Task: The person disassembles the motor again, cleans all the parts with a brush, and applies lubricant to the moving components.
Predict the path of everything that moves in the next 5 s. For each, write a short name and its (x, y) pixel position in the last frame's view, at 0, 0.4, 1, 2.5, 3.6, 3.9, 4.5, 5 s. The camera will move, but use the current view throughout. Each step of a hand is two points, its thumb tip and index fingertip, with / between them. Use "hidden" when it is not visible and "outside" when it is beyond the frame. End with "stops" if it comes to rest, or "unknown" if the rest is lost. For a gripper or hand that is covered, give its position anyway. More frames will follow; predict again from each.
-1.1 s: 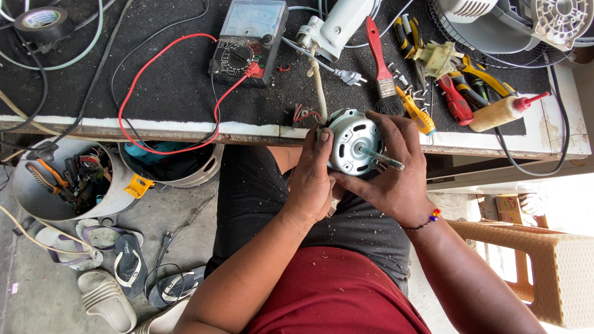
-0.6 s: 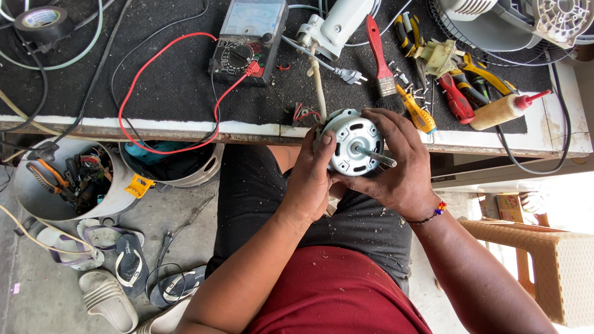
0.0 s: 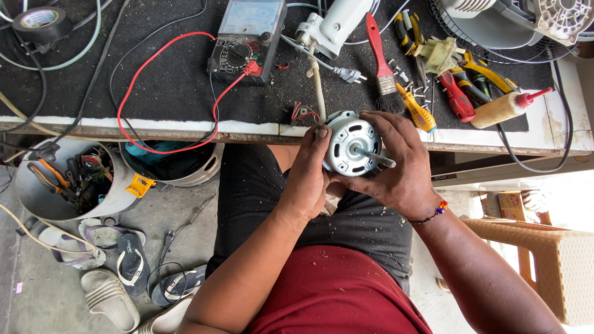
silver electric fan motor with shaft: (351, 145) (349, 140) (328, 134) (334, 139) (331, 133) (332, 135) (339, 135) (341, 135)
left hand: (324, 130)/(333, 124) (361, 160)/(338, 122) (341, 155)/(305, 106) (351, 162)/(323, 109) (346, 157)/(318, 101) (351, 159)/(322, 103) (357, 157)/(326, 101) (356, 157)/(326, 103)
right hand: (335, 178)/(364, 117) (340, 170)/(373, 116) (374, 170)/(381, 148) (351, 175)/(361, 177) (359, 158)/(360, 183) (361, 164)/(361, 172) (367, 159)/(368, 189) (371, 161)/(360, 188)

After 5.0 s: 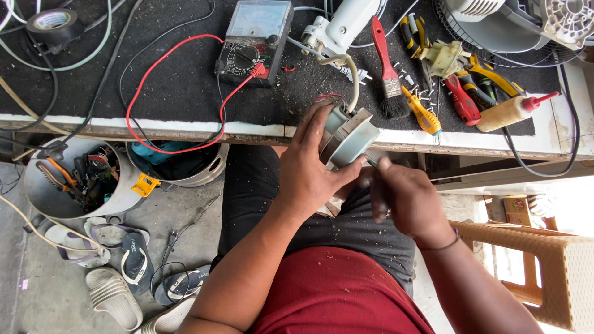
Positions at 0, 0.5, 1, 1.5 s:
silver electric fan motor with shaft: (347, 135) (346, 134) (347, 136) (360, 139)
left hand: (362, 158)/(332, 104) (360, 157)/(331, 103) (362, 159)/(334, 106) (349, 147)/(341, 107)
right hand: (377, 162)/(365, 189) (382, 166)/(377, 180) (390, 155)/(364, 177) (360, 171)/(376, 120)

